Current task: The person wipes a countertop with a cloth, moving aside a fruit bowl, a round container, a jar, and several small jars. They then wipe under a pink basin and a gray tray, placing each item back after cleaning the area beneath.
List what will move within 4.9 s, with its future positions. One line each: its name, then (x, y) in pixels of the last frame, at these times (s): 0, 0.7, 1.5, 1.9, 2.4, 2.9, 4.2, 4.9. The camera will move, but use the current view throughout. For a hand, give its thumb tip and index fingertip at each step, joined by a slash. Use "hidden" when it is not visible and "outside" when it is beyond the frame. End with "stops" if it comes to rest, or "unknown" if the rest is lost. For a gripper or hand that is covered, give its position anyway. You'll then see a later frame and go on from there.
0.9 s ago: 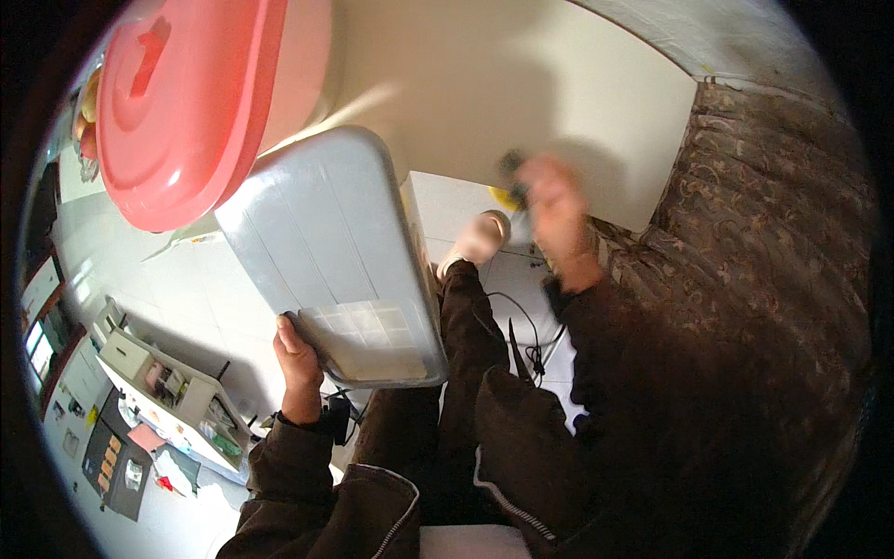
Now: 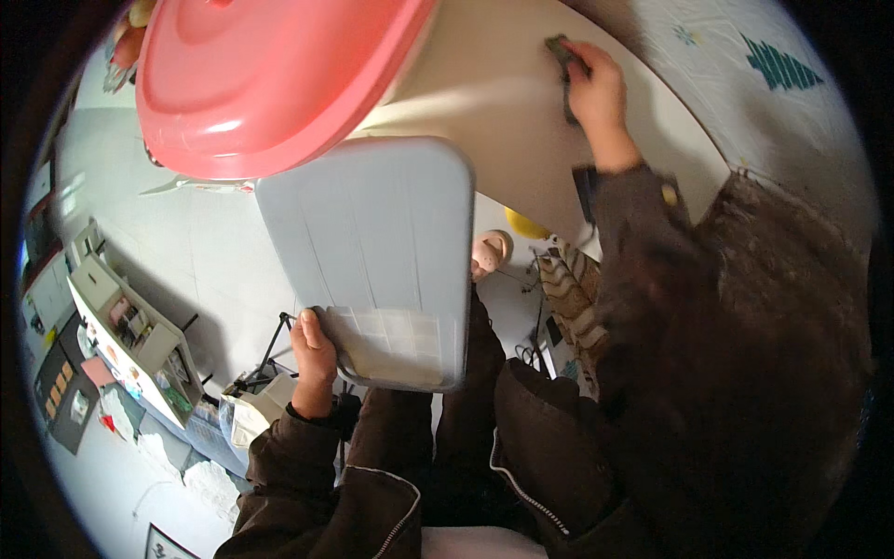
gray-lidded storage box: (374, 259) (365, 258) (363, 259) (354, 254) (348, 256) (355, 251) (387, 262) (684, 272)
green cleaning cloth: (563, 67) (665, 106) (545, 232) (640, 148) (707, 162) (673, 225) (481, 336) (678, 355)
left hand: (303, 308)/(325, 323) (295, 313)/(321, 319) (287, 311)/(314, 313) (277, 313)/(303, 309) (272, 316)/(295, 305) (276, 305)/(298, 296) (301, 286)/(324, 276) (607, 238)/(590, 255)
right hand: (571, 72)/(559, 57) (664, 118)/(661, 100) (542, 231)/(530, 226) (654, 167)/(643, 157) (705, 162)/(704, 148) (667, 236)/(666, 224) (471, 331)/(464, 310) (673, 336)/(676, 314)

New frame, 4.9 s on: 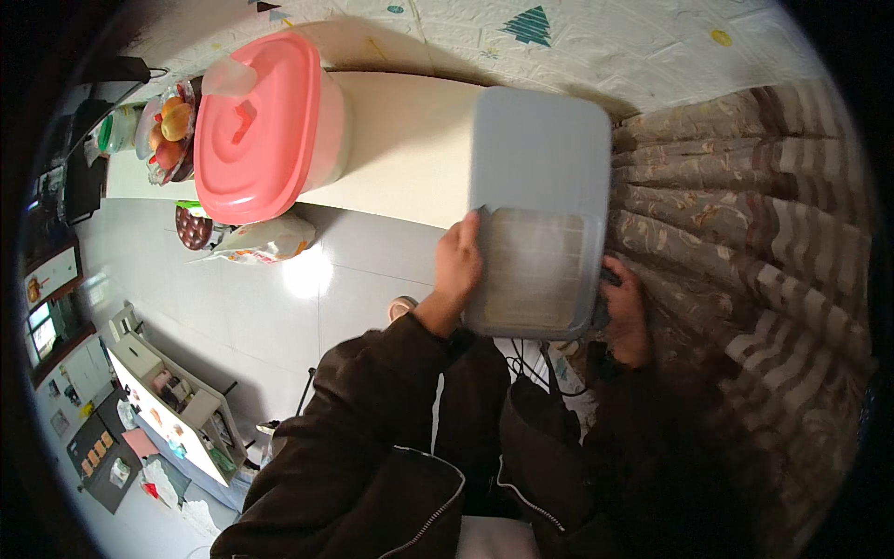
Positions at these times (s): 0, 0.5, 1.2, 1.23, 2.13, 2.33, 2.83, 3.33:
gray-lidded storage box: (538, 212) (579, 176) (572, 173) stops
green cleaning cloth: (605, 296) (626, 271) (500, 326) (477, 315) (364, 228) (338, 213) (418, 274) (519, 263)
pink-lidded tub: (265, 129) (265, 129) (265, 129) (265, 129) (270, 130) (267, 128) (350, 137) (456, 125)
translucent plastic cup: (229, 78) (229, 78) (229, 78) (229, 78) (229, 78) (227, 79) (303, 63) (462, 48)
left hand: (467, 213)/(478, 234) (530, 167)/(525, 191) (427, 237)/(428, 239) (404, 255)/(409, 258) (201, 184)/(221, 179) (201, 153)/(222, 148) (249, 154)/(276, 159) (339, 126)/(362, 141)
right hand: (591, 279)/(588, 262) (620, 251)/(621, 234) (513, 312)/(515, 296) (487, 300)/(487, 284) (358, 213)/(353, 177) (332, 188)/(324, 159) (420, 260)/(415, 203) (524, 247)/(516, 198)

